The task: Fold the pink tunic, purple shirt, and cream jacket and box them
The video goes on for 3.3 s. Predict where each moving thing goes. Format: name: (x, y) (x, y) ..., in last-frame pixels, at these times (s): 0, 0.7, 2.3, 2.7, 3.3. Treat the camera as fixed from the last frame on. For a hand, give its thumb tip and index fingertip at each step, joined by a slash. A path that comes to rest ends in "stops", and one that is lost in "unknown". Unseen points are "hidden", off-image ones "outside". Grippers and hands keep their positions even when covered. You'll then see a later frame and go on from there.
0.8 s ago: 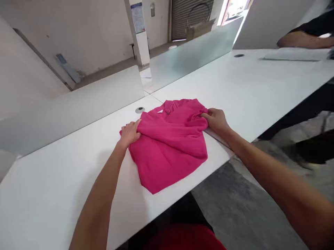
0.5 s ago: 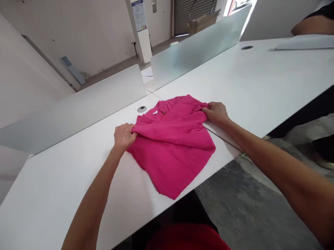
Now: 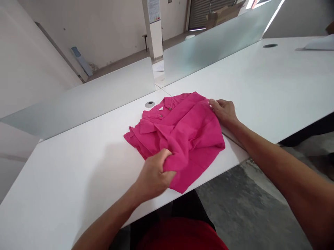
pink tunic: (180, 139) (176, 144) (178, 143) (181, 141) (174, 145)
left hand: (171, 172)/(173, 168) (156, 152)/(151, 134) (167, 156)/(170, 140) (180, 156)/(190, 135) (151, 150)/(161, 150)

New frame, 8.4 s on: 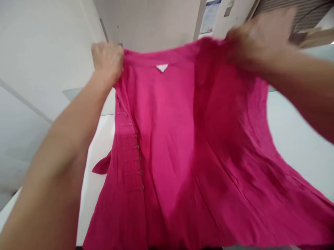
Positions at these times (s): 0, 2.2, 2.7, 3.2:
pink tunic: (180, 153) (179, 159) (176, 158) (171, 161)
left hand: (116, 61)/(117, 59) (114, 121)/(109, 126) (85, 109)/(90, 109) (99, 122)/(100, 115)
right hand: (221, 47)/(222, 50) (219, 91)/(221, 85) (225, 118)/(228, 114) (228, 112)/(229, 110)

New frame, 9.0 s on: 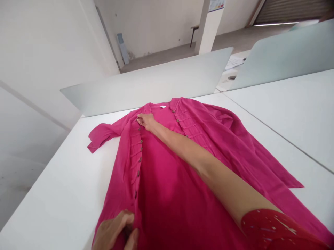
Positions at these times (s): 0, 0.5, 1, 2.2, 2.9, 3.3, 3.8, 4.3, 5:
pink tunic: (170, 174) (182, 167) (185, 161) (186, 166) (180, 157) (182, 156) stops
right hand: (136, 115)/(137, 116) (149, 101)/(147, 100) (159, 114)/(157, 112) (207, 114)/(203, 108) (170, 120)/(170, 114) (180, 96)/(179, 96) (171, 102)/(175, 100) (172, 91)/(172, 92) (175, 97)/(173, 96)

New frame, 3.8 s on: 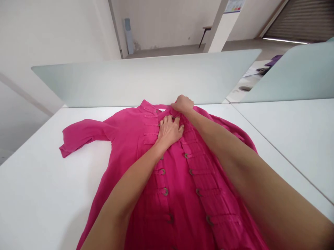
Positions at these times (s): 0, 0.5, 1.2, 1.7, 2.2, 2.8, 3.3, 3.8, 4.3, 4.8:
pink tunic: (176, 170) (178, 170) (177, 171) (177, 171) (177, 170) (177, 172) (177, 172) (170, 171) (169, 170) (172, 182)
left hand: (182, 125)/(178, 119) (182, 125)/(179, 116) (171, 115)/(172, 106) unknown
right hand: (173, 104)/(177, 103) (176, 93)/(175, 94) (178, 100)/(176, 98) (178, 157)/(183, 152) (187, 155)/(189, 154) (196, 146)/(200, 149) (192, 147)/(194, 149) (168, 149)/(168, 150) (174, 152)/(176, 155) (272, 184)/(264, 180)

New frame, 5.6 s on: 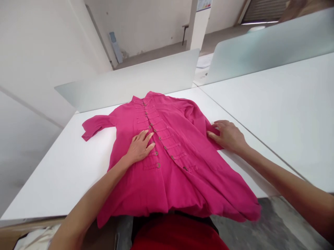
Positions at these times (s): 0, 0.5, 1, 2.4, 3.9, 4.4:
pink tunic: (162, 147) (163, 145) (160, 143) (163, 147) (160, 147) (161, 157)
left hand: (152, 144)/(153, 134) (155, 144)/(154, 134) (158, 161)/(160, 155) (127, 164)/(121, 162) (161, 178)/(161, 172) outside/(205, 243)
right hand: (209, 131)/(210, 129) (215, 127)/(216, 125) (199, 172)/(203, 169) (215, 160)/(214, 160) unknown

